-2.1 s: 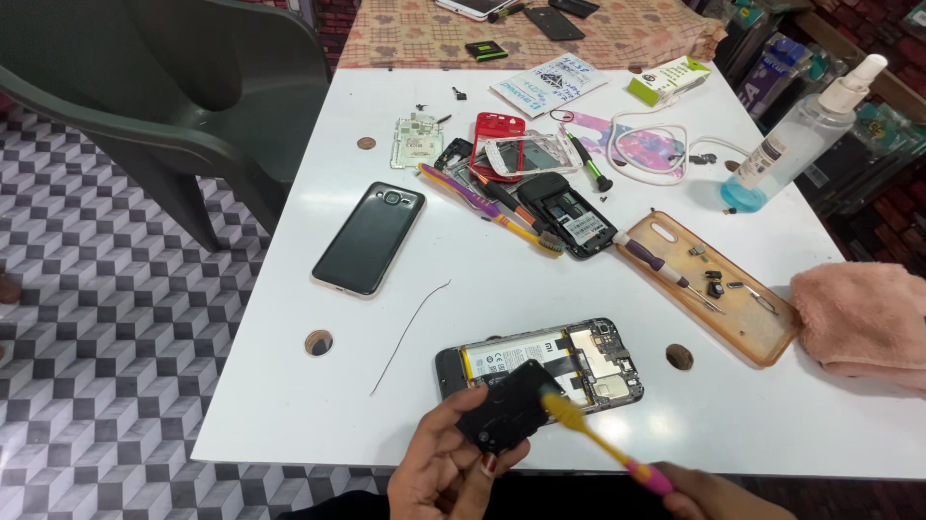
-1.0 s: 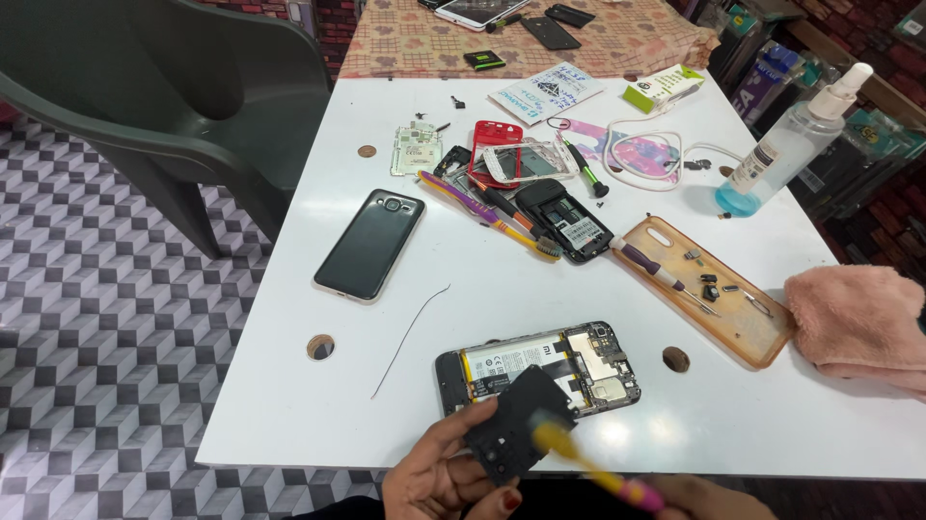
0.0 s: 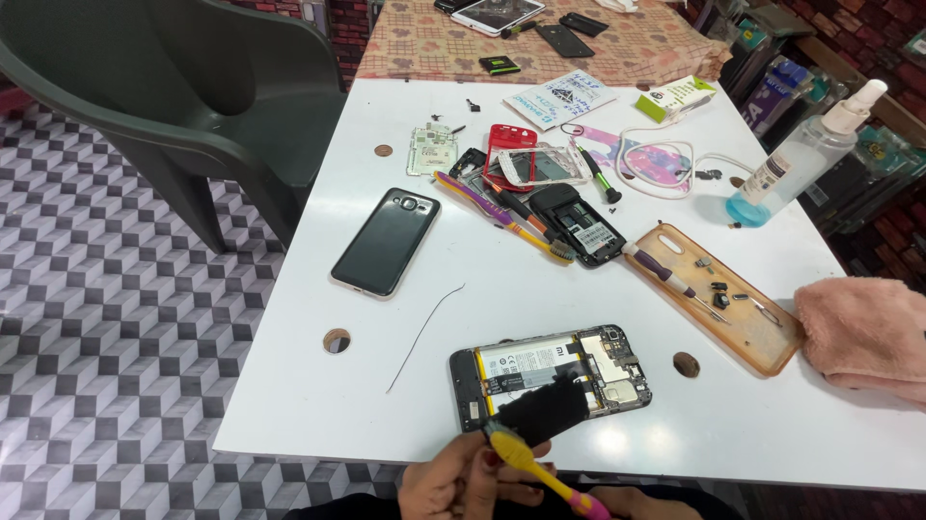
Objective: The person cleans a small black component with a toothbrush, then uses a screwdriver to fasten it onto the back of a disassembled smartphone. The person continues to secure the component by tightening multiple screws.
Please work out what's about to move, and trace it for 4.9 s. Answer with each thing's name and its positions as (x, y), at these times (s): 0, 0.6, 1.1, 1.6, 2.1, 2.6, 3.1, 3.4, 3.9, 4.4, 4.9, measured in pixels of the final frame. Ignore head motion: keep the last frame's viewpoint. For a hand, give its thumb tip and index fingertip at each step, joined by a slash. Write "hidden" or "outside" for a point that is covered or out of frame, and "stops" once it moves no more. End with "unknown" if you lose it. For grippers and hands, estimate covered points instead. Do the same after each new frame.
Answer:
yellow and pink toothbrush: (589, 506) (580, 510) (620, 482) (679, 455) (700, 356) (707, 361) stops
small black phone cover plate: (540, 412) (500, 405) (494, 402) (541, 424) (539, 422) (599, 475) (651, 417) (640, 415) (664, 417) (651, 424) (626, 387)
opened smartphone with exposed battery: (550, 376) (550, 376) (550, 376) (550, 376) (550, 376) (550, 376) (543, 380) (537, 391) (500, 398) (511, 412) (511, 413)
silver precision screwdriver: hidden hidden hidden hidden (731, 393) (736, 435) (742, 484) (697, 462) (727, 491) (698, 496) (685, 500)
left hand: (486, 439)/(509, 431) (452, 436)/(483, 426) (451, 434)/(479, 423) (490, 447)/(506, 438) (493, 447)/(502, 439) (548, 475)/(545, 458) (542, 426)/(534, 391) (508, 442)/(516, 415) (527, 444)/(517, 411) (541, 455)/(531, 427) (551, 458)/(535, 429)
right hand: (603, 519)/(588, 504) outside/(593, 510) (632, 489)/(625, 468) (671, 469)/(666, 444) (718, 399)/(737, 375) (633, 495)/(627, 456) (688, 419)/(708, 383) (674, 417)/(674, 383) (688, 424)/(709, 390) (673, 427)/(710, 422) (660, 442)/(657, 395)

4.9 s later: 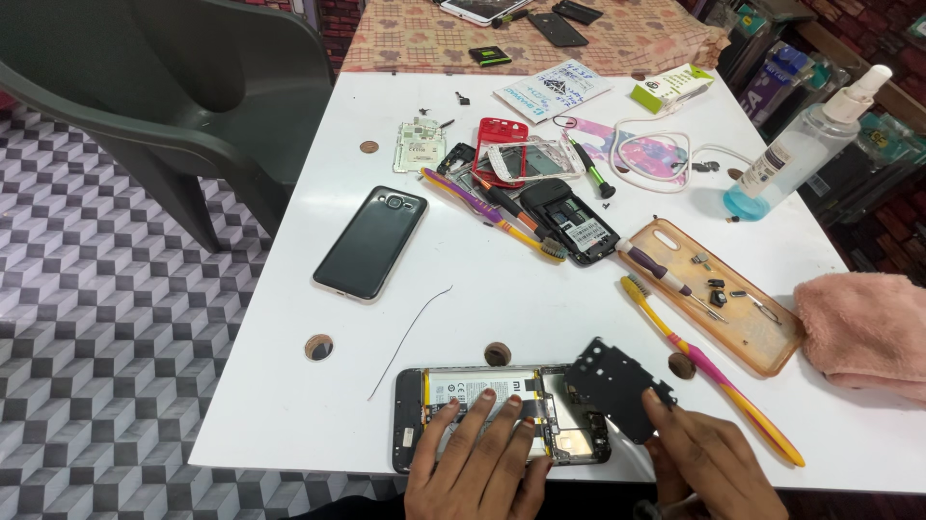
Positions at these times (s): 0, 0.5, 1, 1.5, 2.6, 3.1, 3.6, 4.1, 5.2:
small black phone cover plate: (619, 389) (613, 412) (574, 409) stops
silver precision screwdriver: (680, 506) (646, 509) (615, 512) (615, 511) (580, 505) (706, 424) (654, 407) (638, 421) (606, 426)
left hand: (542, 463)/(526, 434) (544, 463)/(526, 428) (546, 468)/(539, 429) (552, 472)/(543, 431) (565, 445)/(556, 401) (566, 471)/(559, 411) (571, 473)/(561, 420) (565, 465)/(564, 418) (567, 481)/(558, 427)
right hand: (654, 444)/(651, 397) (620, 482)/(609, 450) (592, 483)/(580, 444) (588, 448)/(587, 425) (600, 452)/(584, 427) (700, 454)/(721, 346) (625, 418)/(704, 367) (615, 423)/(690, 384) (597, 446)/(645, 393)

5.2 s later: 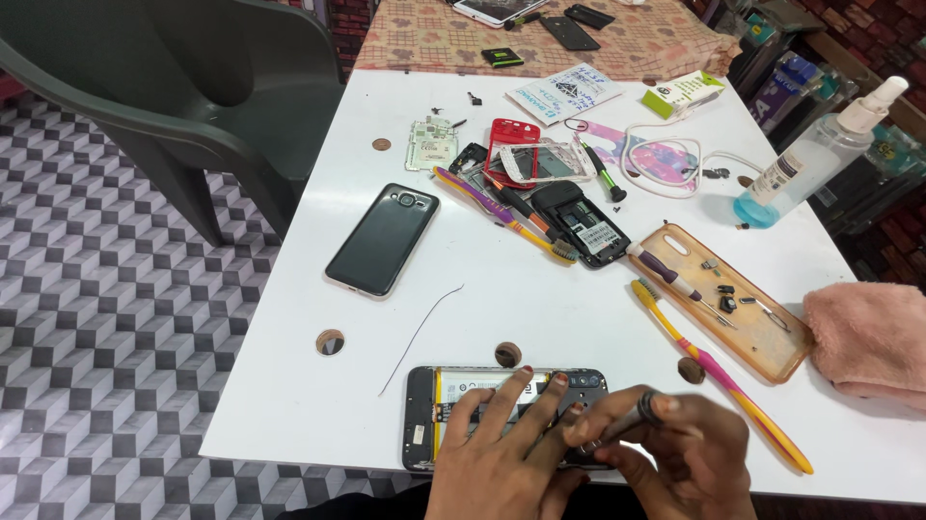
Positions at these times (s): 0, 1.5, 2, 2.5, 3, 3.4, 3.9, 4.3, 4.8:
silver precision screwdriver: (618, 428) (622, 424) (641, 415) (628, 418) (625, 437) (639, 431) (642, 439) (596, 440) (715, 456)
left hand: (575, 481)/(568, 427) (575, 478)/(572, 421) (578, 483)/(571, 418) (584, 476)/(569, 429) (584, 466)/(568, 420) (584, 473)/(567, 422) (583, 468)/(568, 424) (584, 468)/(565, 429) (571, 470)/(555, 450)
right hand: (607, 447)/(658, 395) (602, 457)/(660, 398) (613, 442)/(687, 366) (596, 443)/(672, 384) (600, 463)/(676, 403) (613, 451)/(689, 400) (606, 477)/(686, 420) (592, 475)/(619, 425) (796, 434)/(689, 446)

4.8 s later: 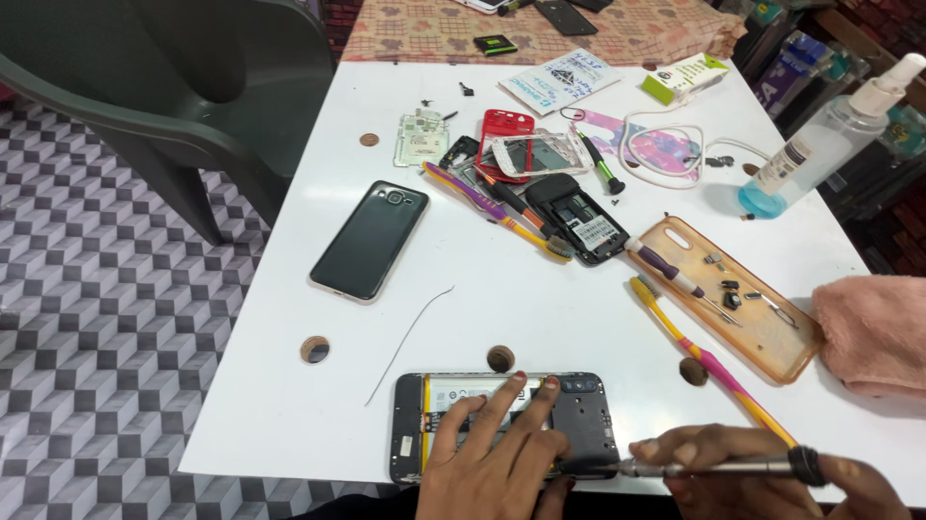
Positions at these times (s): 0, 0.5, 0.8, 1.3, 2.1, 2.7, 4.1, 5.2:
silver precision screwdriver: (716, 467) (660, 458) (648, 454) (643, 445) (648, 451) (614, 467) (917, 371) (895, 359)
left hand: (566, 481)/(549, 460) (561, 483)/(548, 450) (561, 482)/(549, 438) (565, 483)/(552, 439) (565, 483)/(552, 441) (564, 476)/(551, 429) (545, 494)/(533, 470) (557, 495)/(547, 464)
right hand: (803, 445)/(689, 455) (658, 476)/(703, 426) (622, 484)/(696, 425) (627, 465)/(703, 406) (625, 471)/(704, 411) (596, 491)/(634, 434) (873, 369)/outside (861, 364)/outside

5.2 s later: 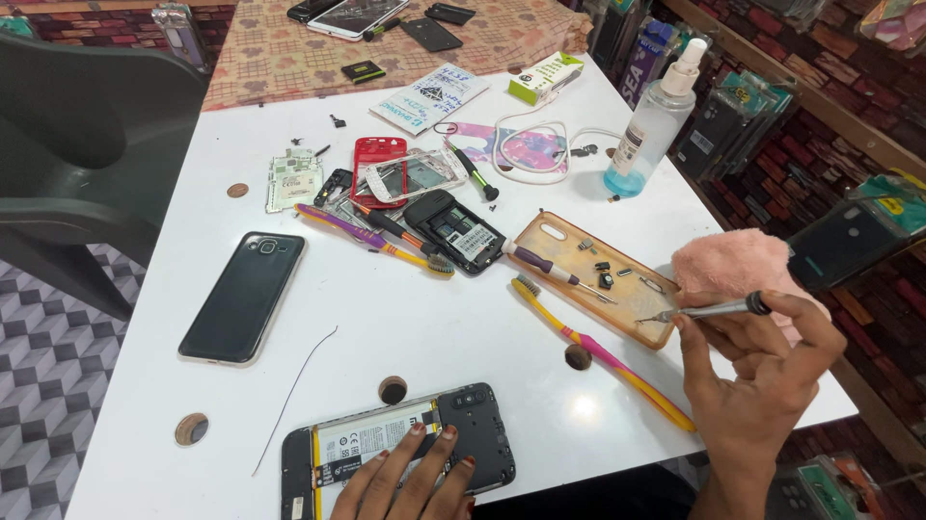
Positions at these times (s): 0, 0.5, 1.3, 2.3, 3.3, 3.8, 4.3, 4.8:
silver precision screwdriver: (706, 311) (707, 311) (710, 312) (717, 323) (769, 326) (774, 323) (788, 326) (763, 350)
left hand: (471, 504)/(461, 475) (472, 506)/(463, 476) (471, 504)/(462, 476) (469, 505)/(460, 477) (638, 351)/(631, 313) (663, 335)/(653, 329) (644, 328)/(637, 320) (626, 357)/(640, 333)
right hand: (687, 319)/(773, 295) (683, 320)/(731, 298) (684, 322)/(719, 306) (690, 308)/(759, 294) (761, 311)/(853, 303) (759, 308)/(853, 298) (777, 307)/(878, 307) (756, 335)/(847, 323)

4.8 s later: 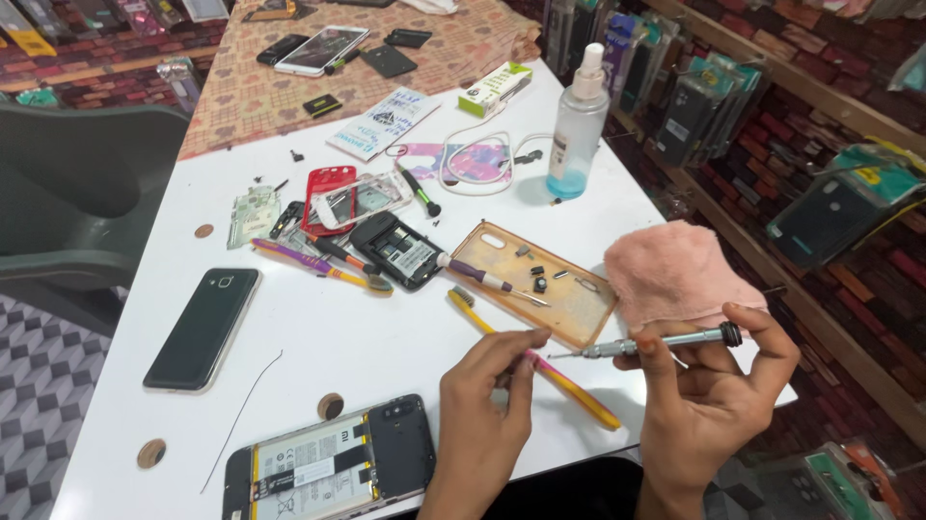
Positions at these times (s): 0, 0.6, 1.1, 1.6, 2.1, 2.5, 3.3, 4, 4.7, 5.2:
opened smartphone with exposed battery: (328, 467) (328, 467) (328, 467) (328, 467) (328, 467) (328, 467) (329, 477) (344, 481) stops
silver precision screwdriver: (654, 342) (577, 389) (569, 390) (578, 401) (558, 390) (530, 408) (472, 403) stops
left hand: (531, 359)/(543, 334) (474, 438)/(481, 414) (473, 447)/(473, 429) (475, 447)/(473, 438) (470, 445)/(468, 436) (445, 456)/(443, 441) (393, 459)/(395, 429) (409, 474)/(409, 440) stops
right hand: (645, 328)/(728, 309) (579, 368)/(642, 331) (571, 366)/(639, 334) (575, 376)/(649, 356) (531, 396)/(620, 320) (489, 419)/(589, 354) (451, 421)/(520, 359) (450, 418)/(533, 353) (449, 419)/(526, 356) (450, 420)/(521, 356)

